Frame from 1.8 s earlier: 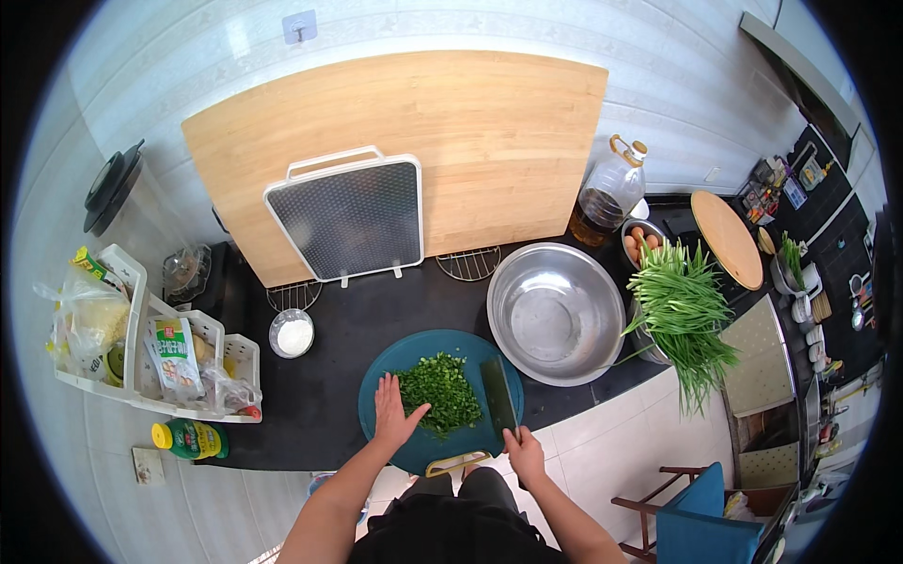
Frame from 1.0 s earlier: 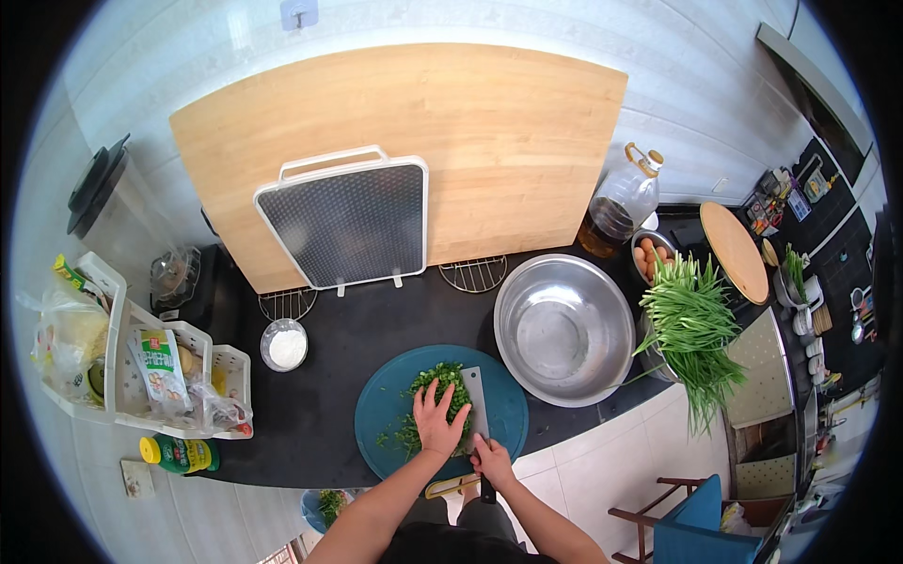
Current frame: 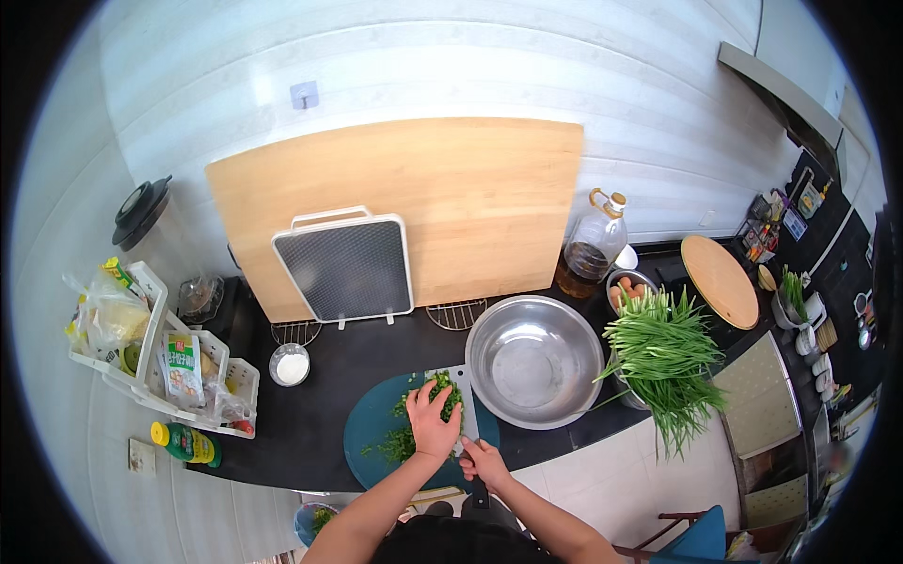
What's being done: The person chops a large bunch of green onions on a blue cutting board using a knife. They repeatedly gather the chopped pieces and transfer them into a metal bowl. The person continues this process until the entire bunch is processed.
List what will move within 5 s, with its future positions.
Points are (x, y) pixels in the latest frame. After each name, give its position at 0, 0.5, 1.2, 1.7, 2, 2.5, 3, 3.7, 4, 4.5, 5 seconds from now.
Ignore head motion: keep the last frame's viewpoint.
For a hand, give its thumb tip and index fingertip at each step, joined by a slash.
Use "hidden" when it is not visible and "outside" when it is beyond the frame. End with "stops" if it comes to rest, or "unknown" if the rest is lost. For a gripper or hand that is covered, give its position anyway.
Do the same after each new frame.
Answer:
steel cleaver with black handle: (464, 410) (555, 371) (564, 361) (566, 362) (561, 364) (562, 369) (565, 366) (513, 387) (467, 408) (449, 416) (429, 404)
portion of chopped green onions: (443, 400) (540, 368) (525, 373) stops
left hand: (458, 407)/(451, 390) (546, 361)/(531, 340) (547, 376)/(548, 374) (542, 390)/(540, 389) (546, 381)/(544, 381) (511, 372)/(509, 370) (536, 399)/(537, 399) (425, 402)/(423, 403) (402, 443)/(400, 443) (392, 450)/(389, 450) (382, 451)/(379, 450)
right hand: (463, 438)/(468, 454) (546, 396)/(546, 408) (565, 389)/(567, 395) (564, 392)/(566, 397) (561, 395)/(563, 400) (563, 397)/(565, 403) (566, 394)/(567, 399) (522, 418)/(526, 424) (481, 441)/(488, 437) (472, 443)/(476, 437) (459, 428)/(460, 420)

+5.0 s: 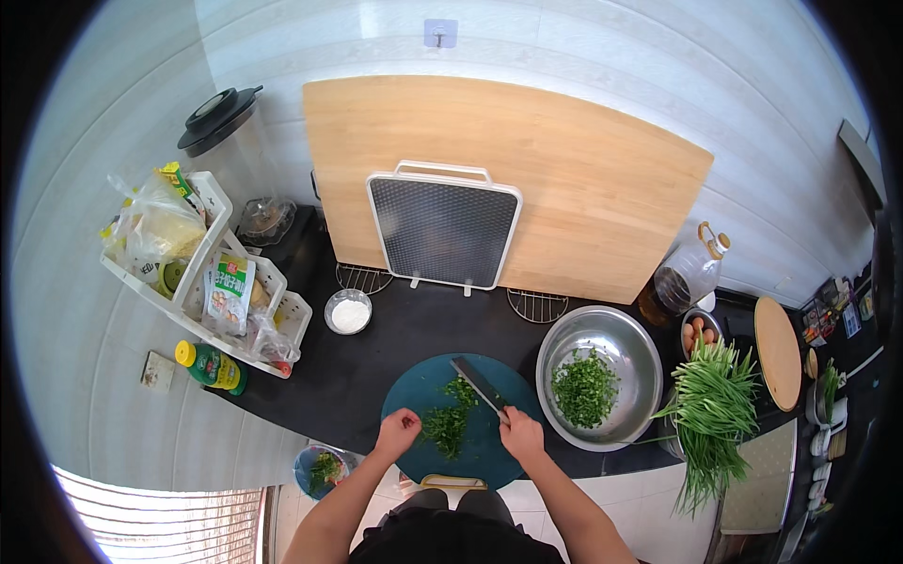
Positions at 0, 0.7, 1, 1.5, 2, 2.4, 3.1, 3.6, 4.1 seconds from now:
steel cleaver with black handle: (481, 389) (463, 400) (474, 419) (463, 431) (438, 427) (417, 431) (496, 432) (491, 432) (461, 441)
left hand: (418, 423)/(415, 421) (412, 424)/(409, 423) (400, 417)/(398, 417) (384, 415)/(382, 415) (378, 411)/(376, 413) (387, 413)/(384, 414) (439, 433)/(441, 432) (434, 434)/(435, 432) (424, 438)/(420, 433)
right hand: (503, 421)/(507, 413) (498, 427)/(500, 420) (497, 450)/(501, 443) (483, 459)/(491, 459) (459, 456)/(469, 456) (442, 459)/(453, 459) (506, 469)/(511, 472) (503, 469)/(508, 471) (479, 474)/(485, 469)

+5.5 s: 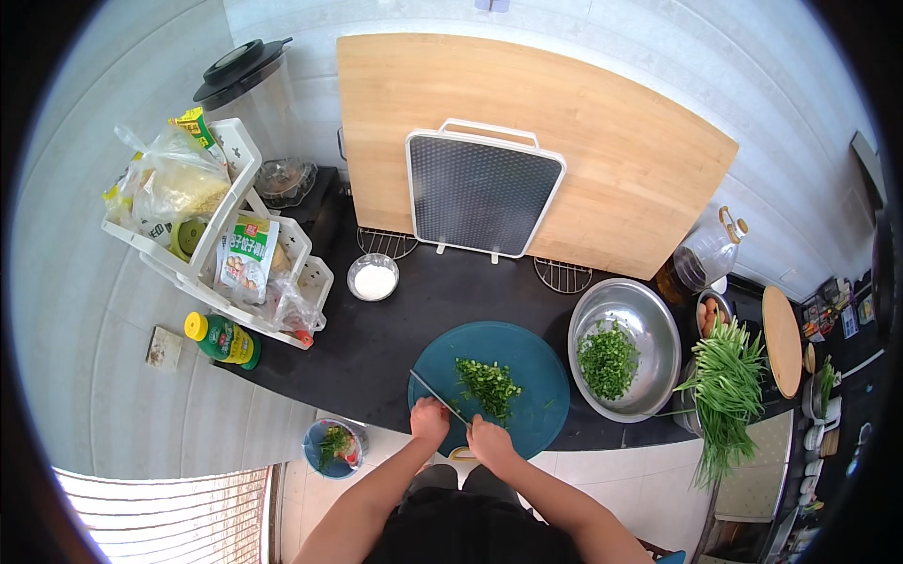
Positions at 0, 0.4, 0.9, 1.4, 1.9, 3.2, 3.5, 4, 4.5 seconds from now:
steel cleaver with black handle: (442, 400) (508, 390) (519, 395) (549, 403) (555, 402) (505, 397) (497, 393) (548, 377) (644, 357)
portion of chopped green onions: (488, 386) (488, 386) (488, 386) (488, 386) (488, 386) (499, 375) (500, 375) (572, 364) (676, 356)
left hand: (445, 409)/(444, 408) (455, 406)/(458, 405) (454, 407)/(457, 405) (452, 404)/(454, 402) (448, 400)/(448, 398) (495, 384)/(482, 358) (489, 384)/(479, 360) (540, 368)/(534, 339) (623, 339)/(623, 328)
right hand: (469, 426)/(479, 429) (518, 427)/(525, 425) (520, 437)/(529, 430) (544, 443)/(552, 438) (543, 441)/(551, 435) (501, 422)/(499, 438) (495, 420)/(494, 435) (545, 409)/(541, 425) (635, 392)/(636, 404)

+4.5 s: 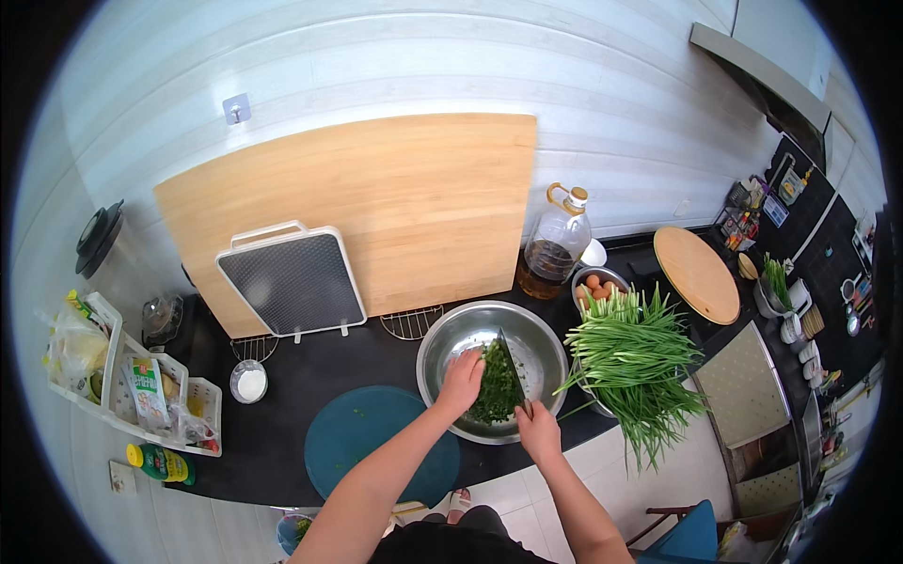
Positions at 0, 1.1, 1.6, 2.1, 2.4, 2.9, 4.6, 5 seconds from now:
steel cleaver with black handle: (514, 372) (526, 382) (527, 377) (529, 372) (530, 375) (524, 384) (494, 392) (511, 398)
portion of chopped green onions: (498, 375) (546, 395) stops
left hand: (480, 365)/(480, 353) (497, 383)/(500, 377) (507, 402)/(510, 398) (512, 412)/(517, 407) (503, 396)/(510, 391) (508, 371)/(518, 364) (438, 320)/(480, 347) (446, 315)/(465, 341)

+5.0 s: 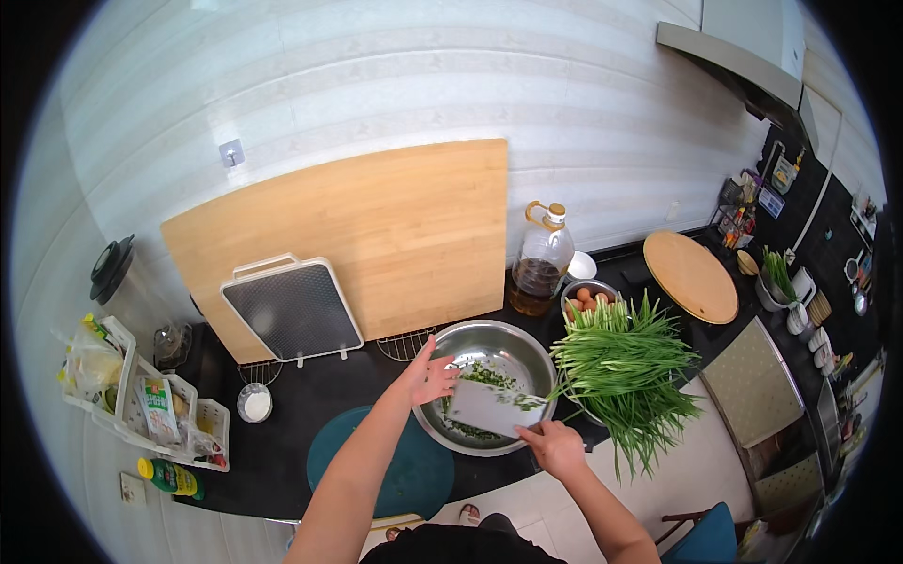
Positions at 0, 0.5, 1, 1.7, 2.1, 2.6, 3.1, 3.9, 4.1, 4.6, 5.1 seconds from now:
steel cleaver with black handle: (498, 410) (518, 406) (505, 403) (489, 431) (488, 430) (487, 428) (491, 425) (496, 422) (495, 422) (509, 409) (467, 428)
left hand: (431, 334)/(455, 358) (425, 334)/(451, 356) (435, 346)/(459, 371) (492, 416)/(476, 390) (497, 404)/(479, 387) (503, 400)/(487, 384) (498, 385)/(486, 375) (484, 397)/(473, 381) (472, 383)/(467, 376) (458, 389)/(451, 369) (373, 380)/(377, 384)
right hand: (533, 440)/(520, 429) (540, 441)/(534, 428) (532, 437)/(527, 425) (515, 449)/(509, 438) (513, 447)/(506, 437) (513, 446)/(506, 436) (516, 448)/(510, 436) (523, 448)/(519, 435) (527, 448)/(523, 436) (539, 445)/(538, 431) (504, 463)/(502, 449)

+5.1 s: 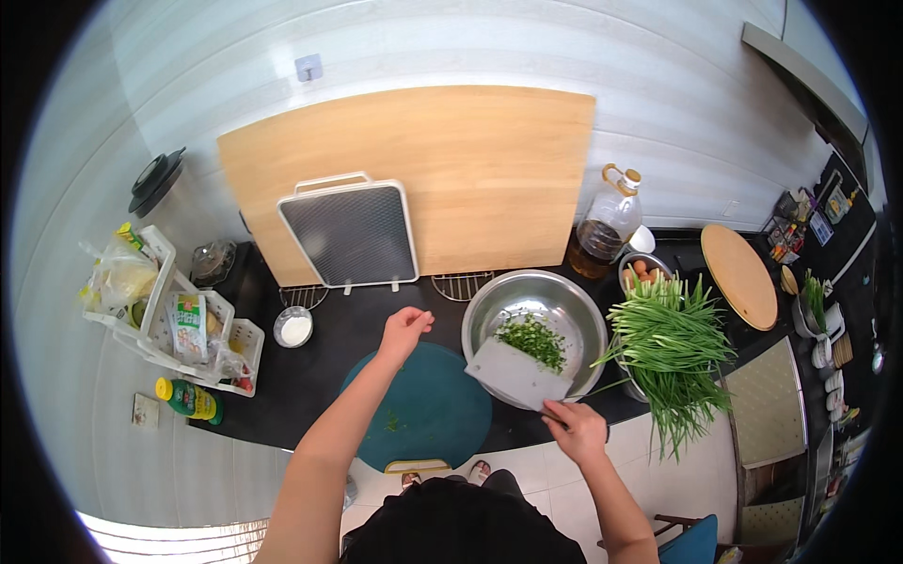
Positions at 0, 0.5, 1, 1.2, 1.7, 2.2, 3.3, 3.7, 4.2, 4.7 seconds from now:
steel cleaver with black handle: (519, 376) (436, 383) (413, 417) (401, 438) (404, 437) (403, 432) (426, 414) (434, 429) (457, 392) (431, 370)
left hand: (429, 314)/(431, 319) (360, 397)/(360, 394) (335, 410)/(336, 406) (332, 406)/(333, 401) (326, 408)/(327, 404) (316, 410)/(317, 406) (325, 410)/(328, 407) (332, 409)/(334, 407) (342, 411)/(344, 408) (354, 414)/(354, 409)
right hand: (548, 419)/(550, 404) (459, 414)/(464, 402) (442, 437)/(448, 428) (429, 456)/(436, 448) (430, 454)/(439, 450) (428, 449)/(437, 446) (456, 433)/(464, 427) (465, 441)/(472, 434) (473, 423)/(481, 419) (451, 399)/(459, 395)

